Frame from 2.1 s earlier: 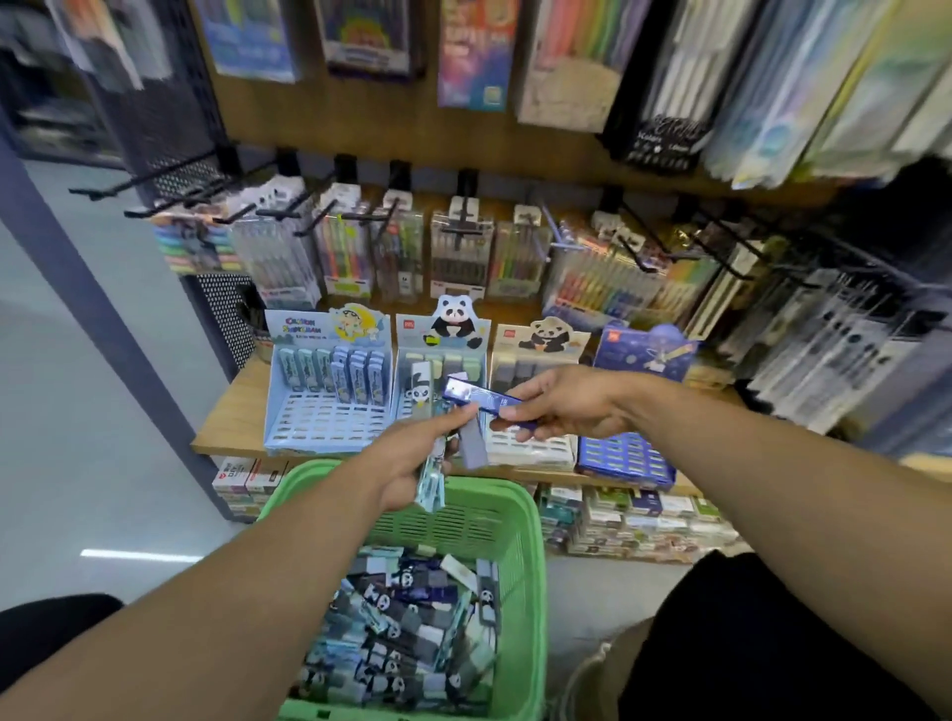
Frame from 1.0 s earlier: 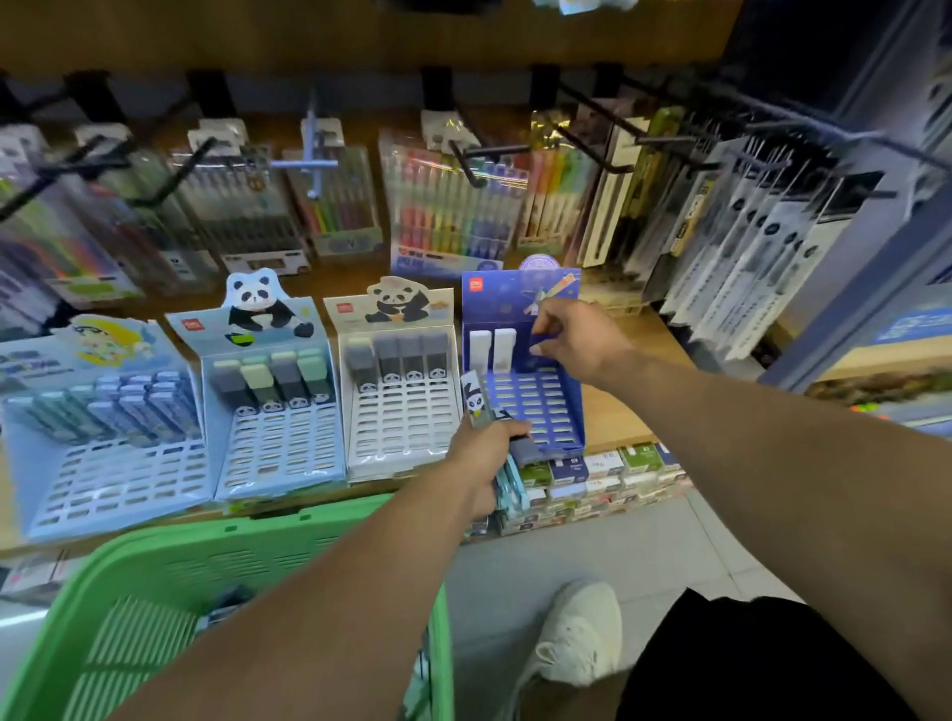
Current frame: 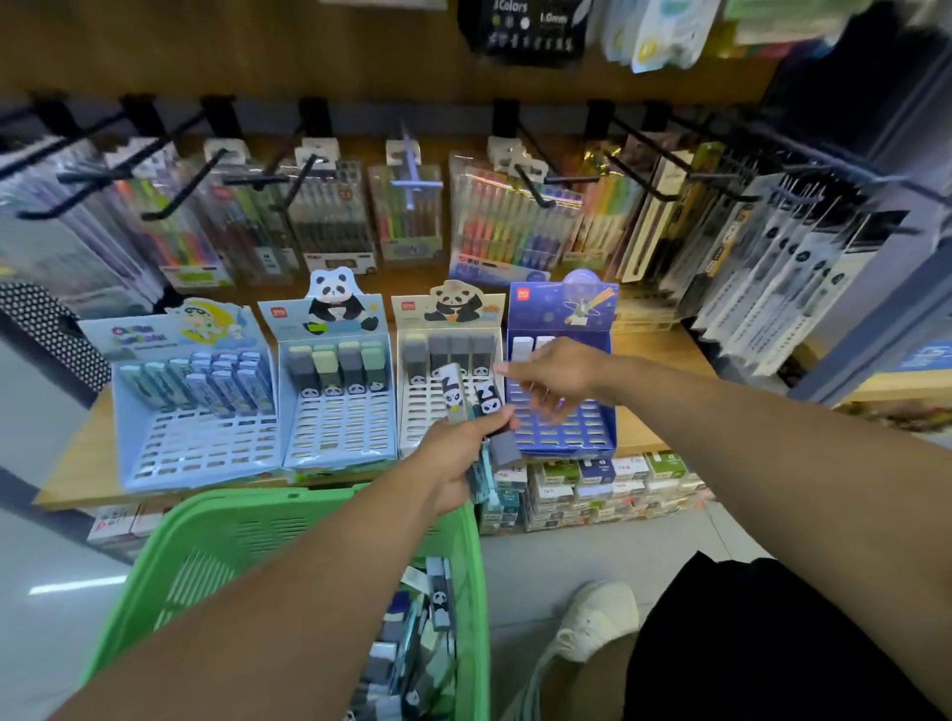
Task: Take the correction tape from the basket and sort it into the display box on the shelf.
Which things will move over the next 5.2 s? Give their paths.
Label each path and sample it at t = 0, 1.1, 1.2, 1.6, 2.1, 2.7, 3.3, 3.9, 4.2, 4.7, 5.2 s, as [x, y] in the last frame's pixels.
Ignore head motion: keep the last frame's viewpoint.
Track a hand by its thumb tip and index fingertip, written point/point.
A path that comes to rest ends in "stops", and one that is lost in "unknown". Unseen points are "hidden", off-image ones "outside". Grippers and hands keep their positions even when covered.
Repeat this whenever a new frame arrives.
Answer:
grey panda correction tape: [495, 421] [430, 356] [429, 355] [435, 357] hidden hidden hidden hidden hidden hidden hidden
bunch of teal and panda correction tapes: [478, 458] [344, 451] [346, 449] [353, 439] [331, 428] [254, 447] [110, 481] [89, 496] [97, 497] [107, 495] [113, 477]
teal correction tape: hidden hidden hidden hidden hidden [281, 430] [182, 387] [169, 389] [168, 390] [179, 391] [175, 391]
left hand: [516, 409]/[513, 422] [359, 414]/[377, 416] [360, 412]/[380, 413] [364, 402]/[375, 406] [343, 386]/[343, 391] [261, 407]/[267, 411] [121, 414]/[126, 423] [87, 446]/[107, 451] [96, 449]/[110, 451] [101, 446]/[123, 453] [110, 435]/[140, 440]
right hand: [496, 370]/[525, 395] [454, 349]/[441, 351] [443, 348]/[434, 351] [466, 343]/[447, 342] [355, 367]/[385, 393] [307, 444]/[303, 430] [175, 365]/[184, 356] [164, 373]/[158, 368] [161, 369]/[157, 367] [191, 363]/[175, 369] [198, 373]/[187, 374]

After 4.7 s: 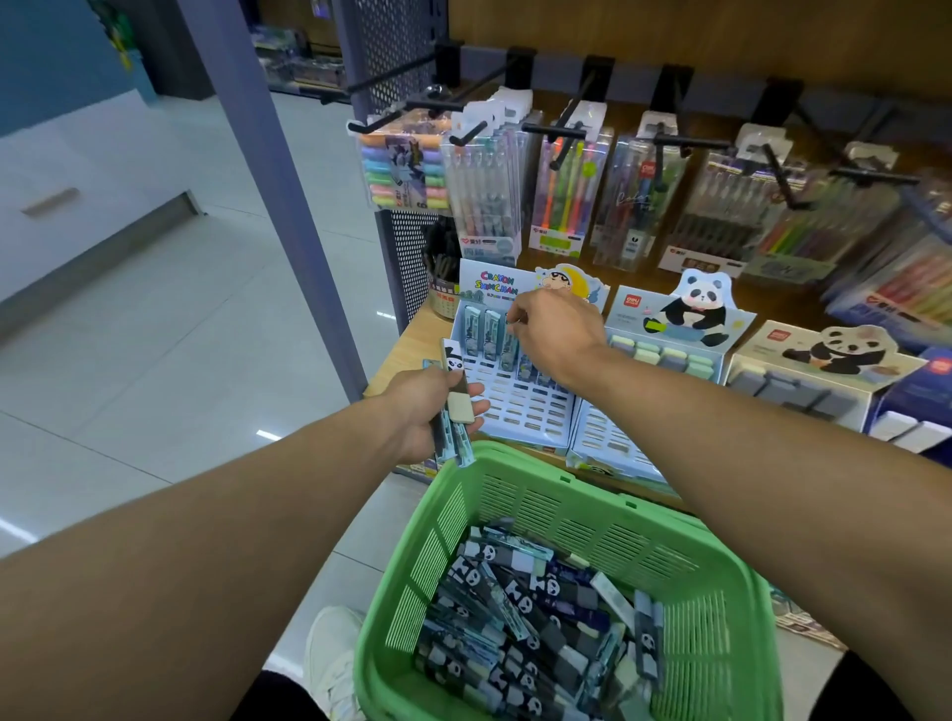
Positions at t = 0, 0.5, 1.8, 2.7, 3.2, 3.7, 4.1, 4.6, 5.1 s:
bunch of teal and panda correction tapes: [452, 421] [460, 407] [583, 409] [568, 394] [576, 398] [551, 383] [504, 377] [458, 427] [462, 429]
yellow-capped panda correction tape: hidden hidden [691, 382] [624, 376] [616, 372] hidden hidden hidden hidden
teal correction tape: hidden hidden hidden hidden hidden [566, 359] [531, 363] [492, 318] [489, 336]
left hand: [459, 376]/[473, 389] [471, 370]/[485, 382] [580, 362]/[582, 362] [556, 360]/[560, 359] [584, 357]/[587, 365] [561, 338]/[553, 340] [507, 338]/[514, 342] [452, 386]/[458, 389] [450, 386]/[463, 390]
right hand: [530, 324]/[512, 324] [537, 335]/[519, 332] [700, 358]/[701, 354] [641, 361]/[634, 366] [647, 358]/[627, 356] [578, 346]/[592, 366] [525, 386]/[521, 356] [488, 290]/[493, 283] [483, 319]/[485, 311]

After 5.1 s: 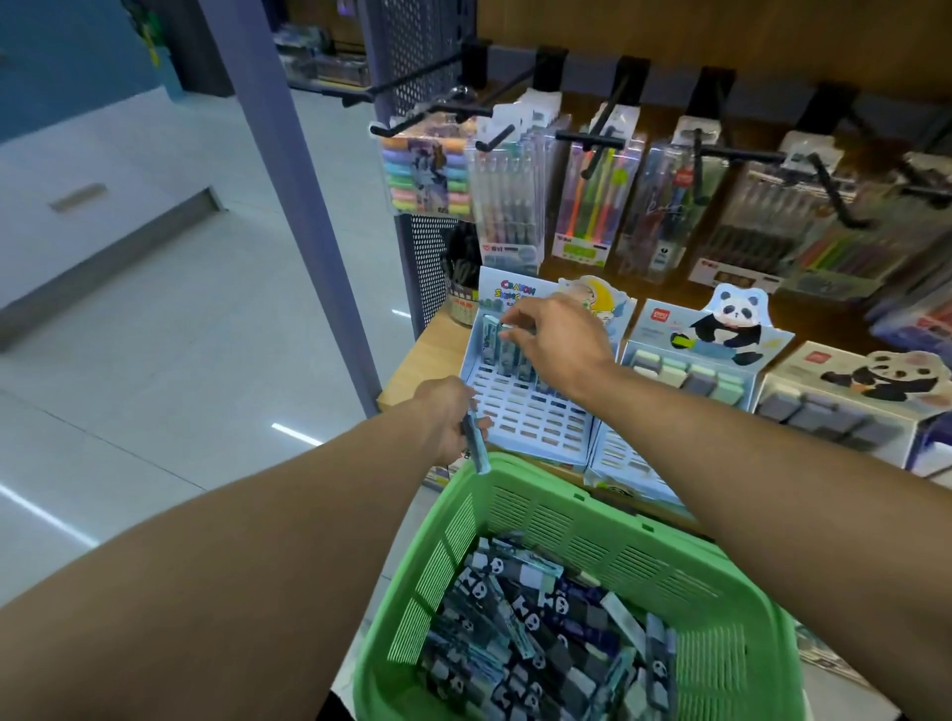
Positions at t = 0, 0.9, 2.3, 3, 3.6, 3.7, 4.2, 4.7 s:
bunch of teal and panda correction tapes: [476, 442] [494, 434] [488, 437] [493, 407] [491, 346] [500, 337] [498, 321] [488, 346]
left hand: [465, 397]/[478, 400] [489, 396]/[497, 396] [482, 394]/[489, 396] [475, 372]/[487, 370] [467, 312]/[463, 329] [463, 312]/[466, 325] [478, 382]/[479, 381] [503, 456]/[503, 406]
right hand: [502, 328]/[504, 320] [531, 338]/[526, 343] [550, 341]/[527, 327] [512, 331]/[511, 334] [512, 370]/[512, 349] [518, 356]/[519, 339] [516, 291]/[512, 282] [491, 329]/[491, 324]

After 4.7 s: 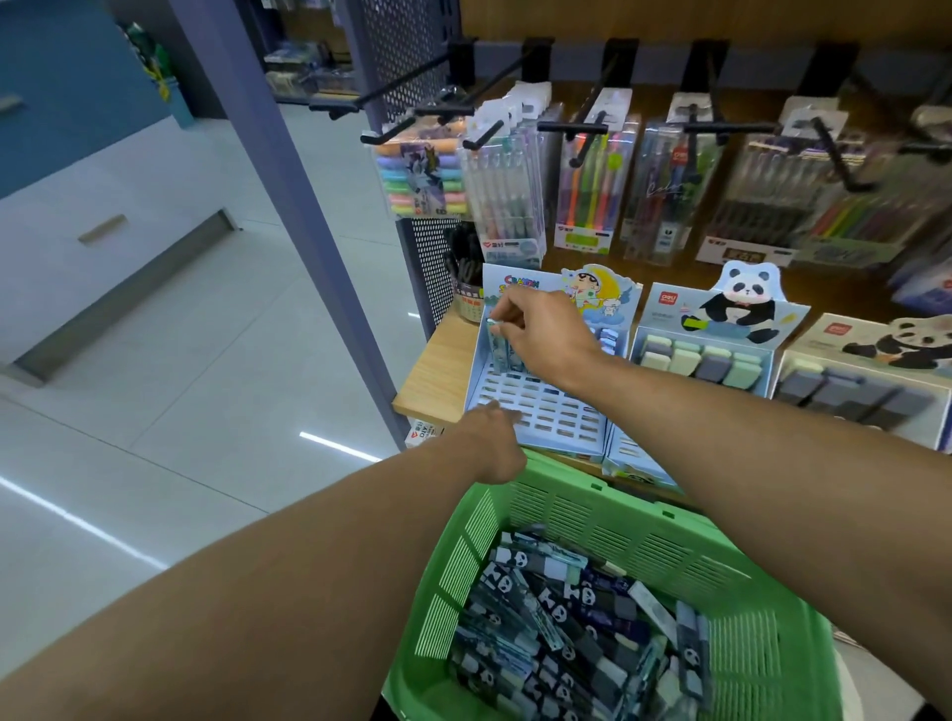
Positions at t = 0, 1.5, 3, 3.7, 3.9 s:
left hand: [519, 451]/[516, 401] [520, 465]/[520, 404] outside/[573, 720] outside outside/[583, 715]
right hand: [498, 326]/[497, 321] [521, 326]/[500, 316] [662, 717]/[622, 648] [647, 715]/[609, 673] [647, 716]/[620, 684]

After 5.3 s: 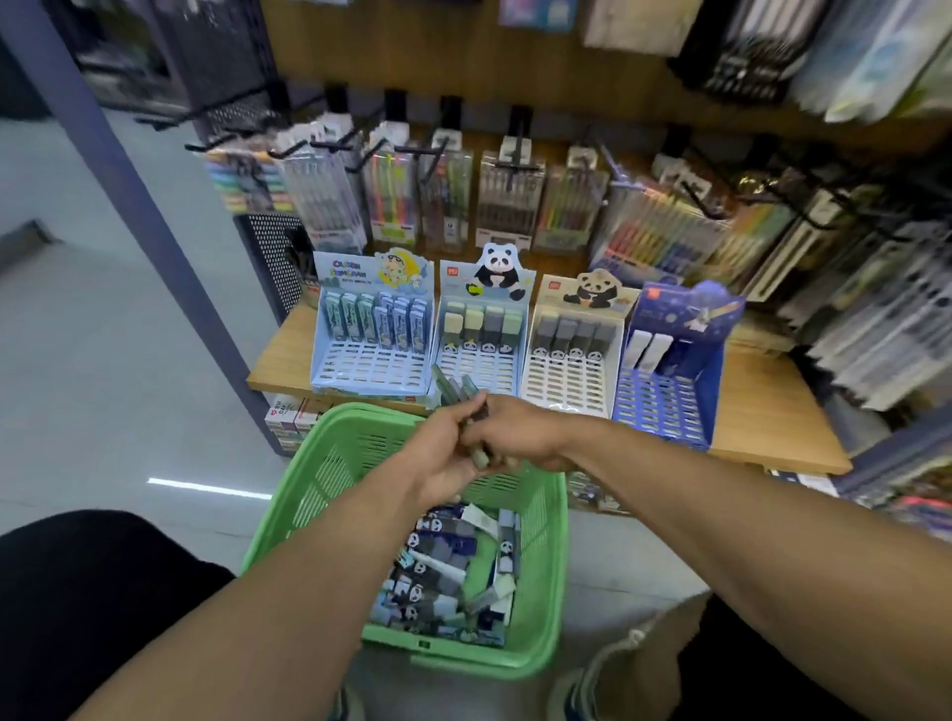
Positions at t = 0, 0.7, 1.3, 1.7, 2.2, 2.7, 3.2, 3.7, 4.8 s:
bunch of panda correction tapes: [461, 409] [369, 345] [327, 359] [331, 375] [333, 377] [325, 375] [335, 373] [329, 354] [408, 348]
teal correction tape: hidden [469, 288] [390, 287] [364, 310] stops
left hand: [484, 402]/[507, 407] [379, 315]/[381, 325] [339, 330]/[346, 338] [339, 345]/[347, 349] [338, 350]/[346, 354] [330, 352]/[339, 354] [337, 347]/[345, 349] [333, 325]/[342, 328] [408, 322]/[418, 321]
right hand: [464, 441]/[469, 452] [458, 295]/[459, 291] [388, 280]/[389, 267] [358, 291]/[352, 278] [364, 307]/[357, 302] [363, 306]/[358, 303] [377, 304]/[368, 310] [365, 298]/[360, 287] [514, 306]/[511, 298]

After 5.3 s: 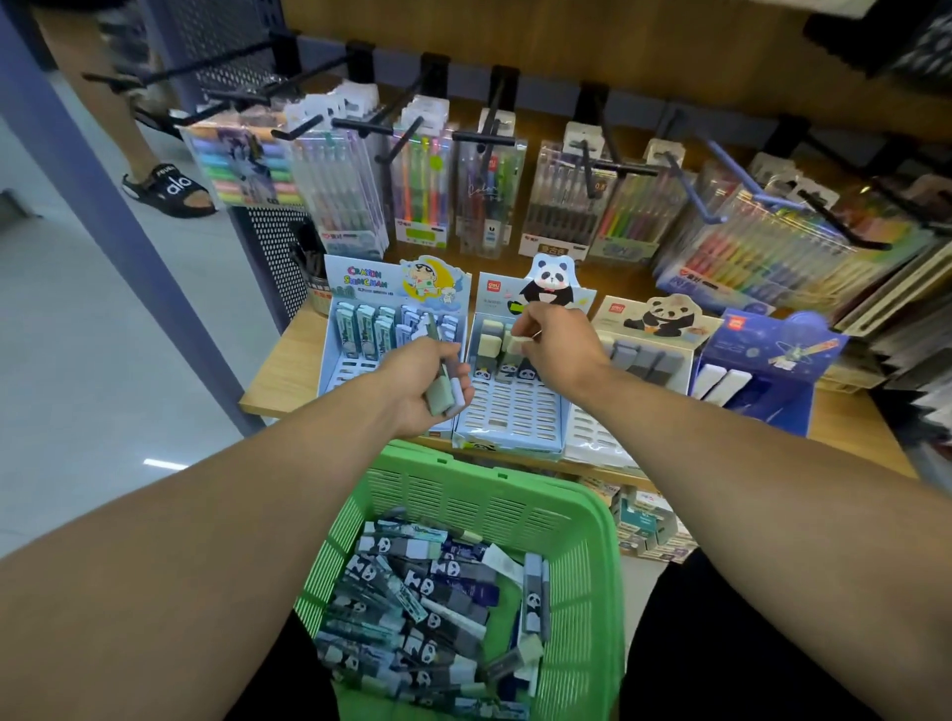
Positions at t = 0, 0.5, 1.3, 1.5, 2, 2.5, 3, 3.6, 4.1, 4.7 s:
bunch of panda correction tapes: [442, 384] [454, 374] [427, 365] [414, 379] [459, 391] [463, 377] [464, 359] [447, 376] [467, 377] [470, 385]
lavender-capped panda correction tape: hidden [467, 372] [476, 340] [514, 340] [542, 359] [534, 362] stops
green-capped panda correction tape: hidden hidden hidden hidden hidden hidden [481, 360] [527, 347] [560, 361] [556, 360]
left hand: [457, 353]/[463, 361] [465, 362]/[470, 360] [443, 348]/[452, 344] [423, 356]/[432, 354] [473, 379]/[479, 373] [474, 364]/[483, 367] [485, 367]/[483, 353] [455, 378]/[459, 379] [469, 384]/[461, 378] [470, 384]/[468, 386]
right hand: [528, 346]/[515, 339] [539, 352]/[512, 330] [499, 367]/[506, 367] [537, 330]/[534, 322] [556, 345]/[550, 343] [555, 351]/[540, 347] [520, 333]/[535, 347] [547, 335]/[541, 329] [569, 350]/[568, 345] [578, 336]/[562, 335]

